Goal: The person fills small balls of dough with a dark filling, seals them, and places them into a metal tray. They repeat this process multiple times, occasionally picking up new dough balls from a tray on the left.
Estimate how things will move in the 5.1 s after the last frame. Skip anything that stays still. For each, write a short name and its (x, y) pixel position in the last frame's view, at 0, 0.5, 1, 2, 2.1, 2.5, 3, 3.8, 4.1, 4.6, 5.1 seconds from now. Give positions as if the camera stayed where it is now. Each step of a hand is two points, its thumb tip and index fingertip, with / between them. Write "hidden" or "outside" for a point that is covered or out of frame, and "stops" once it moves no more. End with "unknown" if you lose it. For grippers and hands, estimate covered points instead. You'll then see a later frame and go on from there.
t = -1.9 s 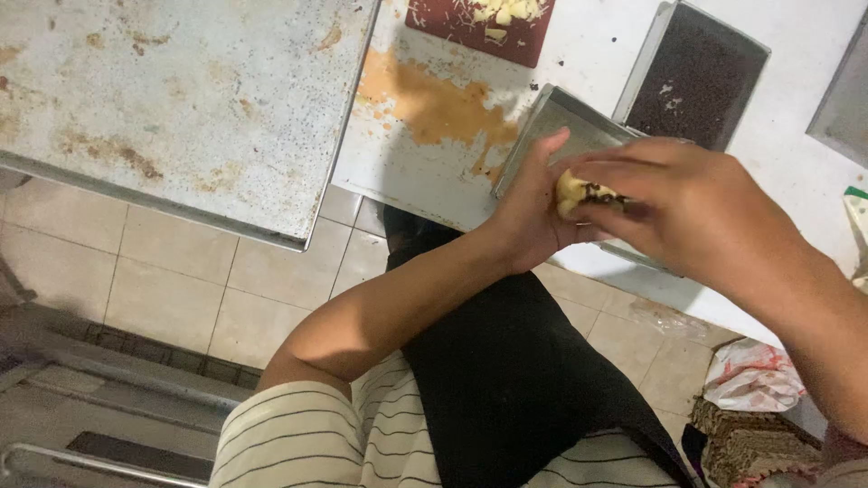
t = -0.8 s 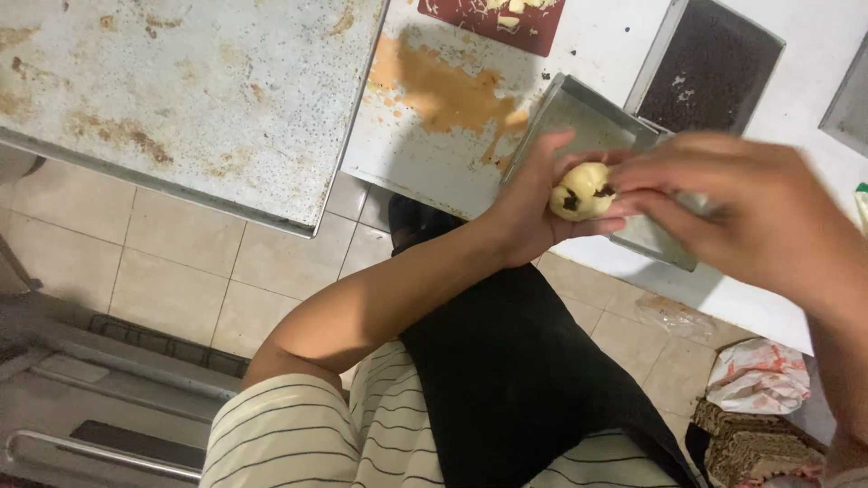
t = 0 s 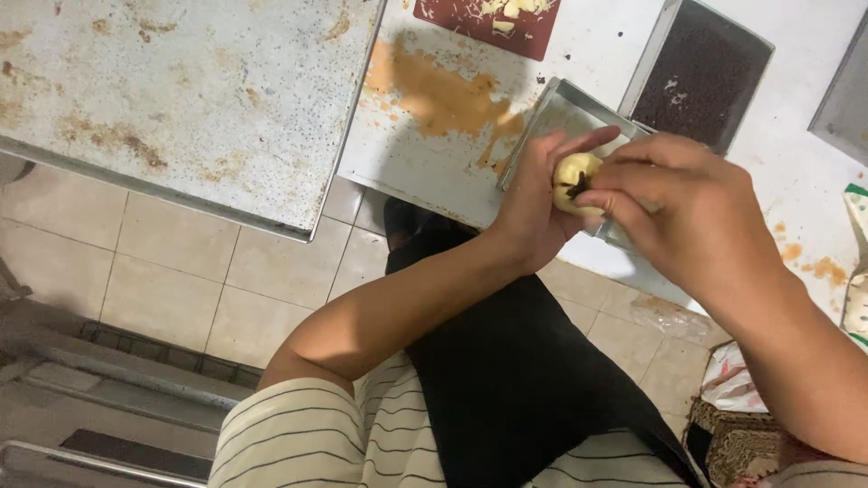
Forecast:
small filled dough ball: (579, 184) (590, 192) (568, 195) (581, 210) (581, 212) (578, 192) (580, 188) (586, 176) (584, 171) (575, 171) (589, 176)
left hand: (560, 133)/(618, 129) (562, 135)/(628, 132) (553, 136)/(619, 126) (563, 135)/(643, 138) (565, 141)/(635, 141) (549, 136)/(615, 120) (558, 124)/(638, 108) (563, 125)/(616, 86) (546, 123)/(610, 89) (553, 117)/(619, 85) (561, 109)/(594, 126)
right hand: (589, 203)/(586, 178) (604, 206)/(596, 186) (599, 208)/(589, 181) (649, 248)/(564, 218) (673, 230)/(575, 222) (638, 206)/(612, 185) (611, 217)/(585, 184) (605, 183)/(601, 162) (615, 183)/(597, 175) (586, 177)/(578, 173) (599, 182)/(579, 170)

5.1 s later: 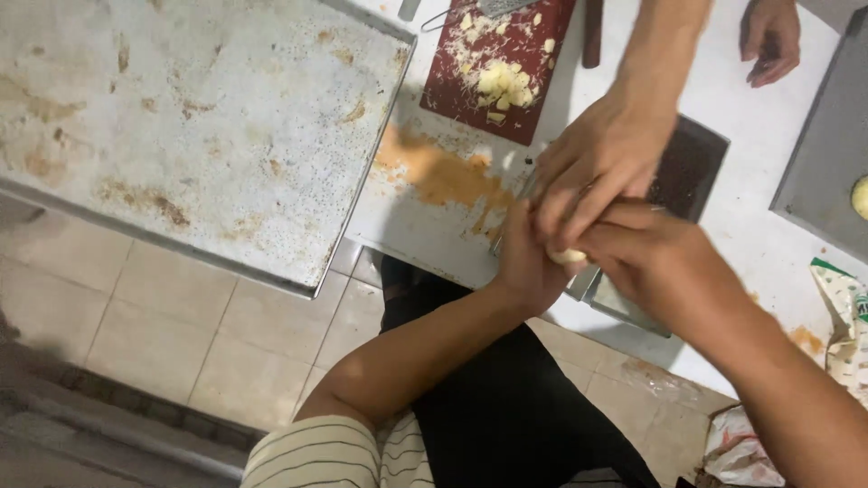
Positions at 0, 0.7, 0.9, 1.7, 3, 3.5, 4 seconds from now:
small filled dough ball: (568, 251) (844, 49) hidden hidden hidden hidden hidden
left hand: (543, 192)/(570, 208) (606, 134)/(662, 140) (566, 184)/(600, 204) (453, 277)/(478, 271) (139, 204)/(141, 179) (85, 157)/(105, 139) outside
right hand: (574, 259)/(557, 248) (754, 359)/(753, 328) (684, 370)/(673, 347) (604, 343)/(583, 314) (215, 91)/(165, 83) (176, 42)/(142, 11) (185, 109)/(193, 97)

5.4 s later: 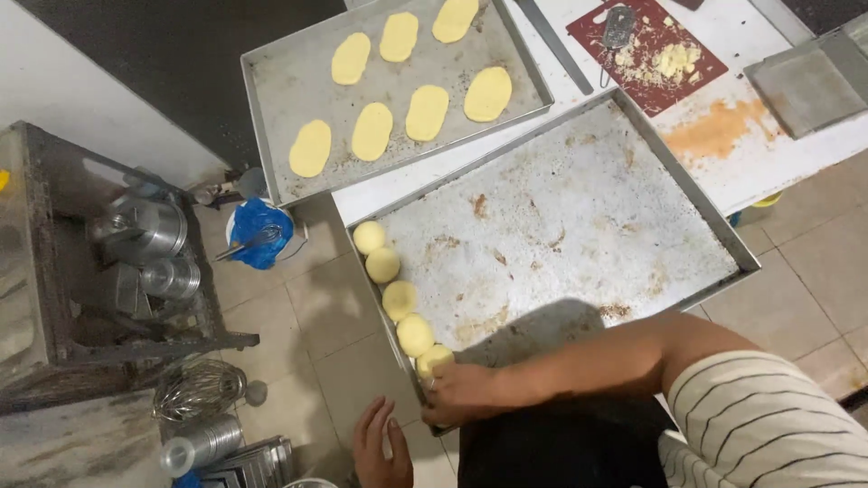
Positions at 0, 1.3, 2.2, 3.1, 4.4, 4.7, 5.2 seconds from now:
pale yellow dough ball: hidden (443, 397) (459, 404) (676, 259) (834, 155) outside outside
left hand: (392, 421)/(391, 403) (436, 410)/(428, 397) (398, 422)/(411, 405) (638, 262)/(613, 251) (811, 163)/(794, 140) (841, 133)/(831, 117) outside
right hand: (432, 406)/(437, 408) (467, 413)/(468, 381) (458, 394)/(454, 392) (745, 289)/(722, 267) (840, 148)/(818, 134) outside outside

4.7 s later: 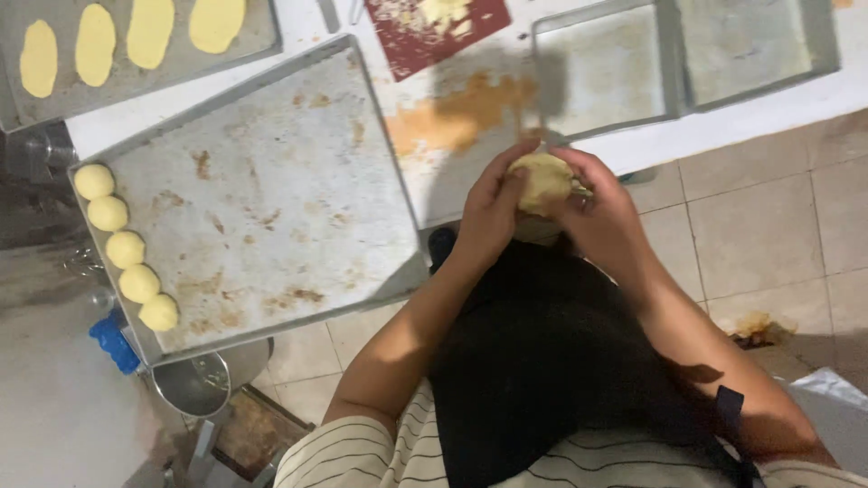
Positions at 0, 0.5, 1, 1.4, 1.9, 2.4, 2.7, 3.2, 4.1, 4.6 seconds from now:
pale yellow dough ball: (541, 183) (618, 182) (604, 131) (578, 99) (622, 69) (691, 34) (663, 47) (630, 56) (601, 121) (575, 164)
left hand: (512, 169)/(522, 142) (615, 183)/(602, 129) (613, 141)/(581, 112) (555, 74)/(559, 80) (620, 75)/(597, 56) (687, 35)/(638, 33) (680, 55)/(631, 41) (545, 78)/(554, 54) (634, 125)/(634, 106) (600, 168)/(606, 136)
right hand: (542, 198)/(555, 145) (637, 173)/(624, 144) (637, 120)/(623, 95) (585, 129)/(595, 63) (650, 13)/(635, 24) (714, 52)/outside (680, 25)/(660, 4) (644, 36)/outside (640, 118)/(615, 109) outside

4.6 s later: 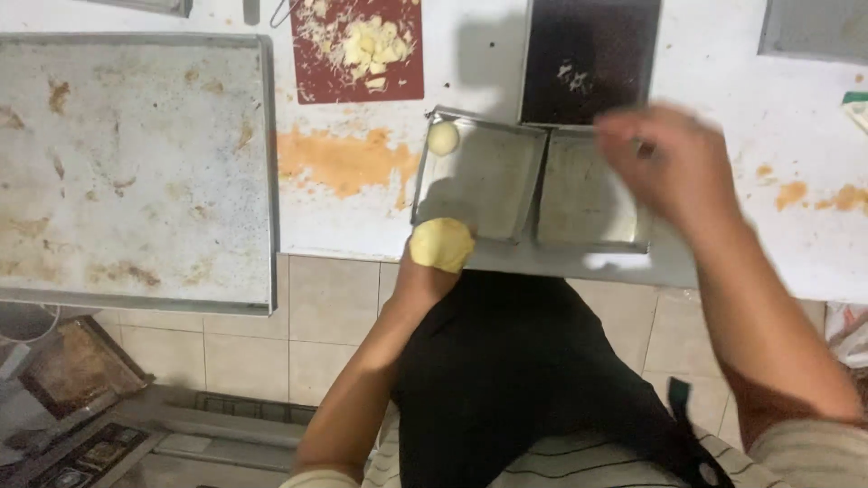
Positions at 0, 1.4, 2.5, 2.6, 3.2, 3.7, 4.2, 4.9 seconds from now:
pale yellow dough ball: (441, 244) (586, 73) (587, 96) (575, 96) (494, 117) (511, 109) (558, 90) (572, 102)
pinch of dark chocolate chips: hidden (603, 56) (592, 93) (580, 96) (497, 117) (515, 109) (565, 92) (578, 101)
left hand: (460, 255)/(473, 231) (614, 81)/(612, 55) (611, 115)/(609, 82) (602, 119)/(599, 88) (528, 120)/(519, 124) (533, 118)/(524, 129) (581, 97)/(578, 94) (589, 111)/(587, 103)
right hand: (605, 139)/(601, 129) (601, 68)/(587, 62) (599, 139)/(545, 66) (603, 132)/(547, 43) (548, 98)/(551, 89) (556, 87)/(560, 70) (583, 72)/(560, 70) (585, 151)/(526, 63)

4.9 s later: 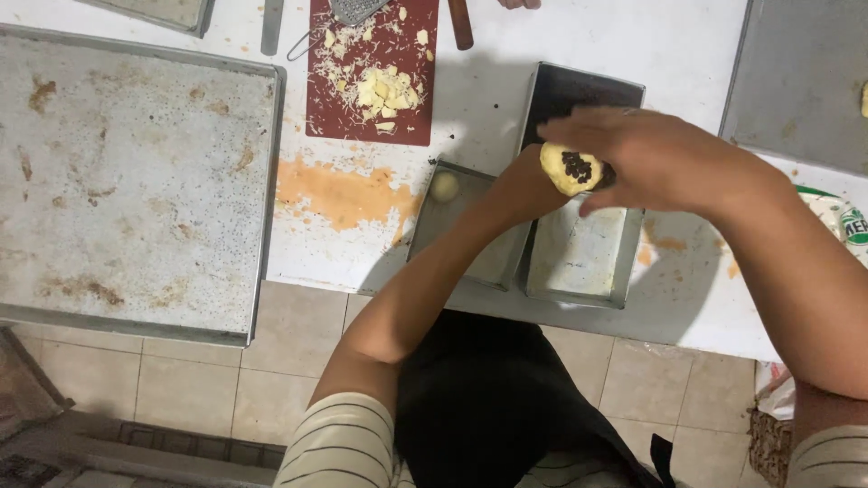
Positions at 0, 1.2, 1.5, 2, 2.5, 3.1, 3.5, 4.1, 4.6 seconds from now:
pale yellow dough ball: (571, 167) (450, 222) (443, 223) (455, 240) (444, 258) (438, 249) (445, 248) (455, 255) (450, 238)
left hand: (586, 178)/(584, 170) (422, 186)/(474, 185) (410, 201)/(457, 185) (429, 199)/(484, 195) (423, 194)/(482, 197) (421, 191)/(489, 191) (441, 192)/(492, 189) (454, 195)/(478, 214) (427, 189)/(480, 189)
right hand: (587, 215)/(541, 132) (453, 272)/(434, 204) (441, 255)/(428, 203) (459, 277)/(447, 225) (454, 271)/(434, 259) (467, 264)/(436, 256) (439, 258)/(430, 252) (449, 263)/(430, 236) (460, 253)/(451, 243)

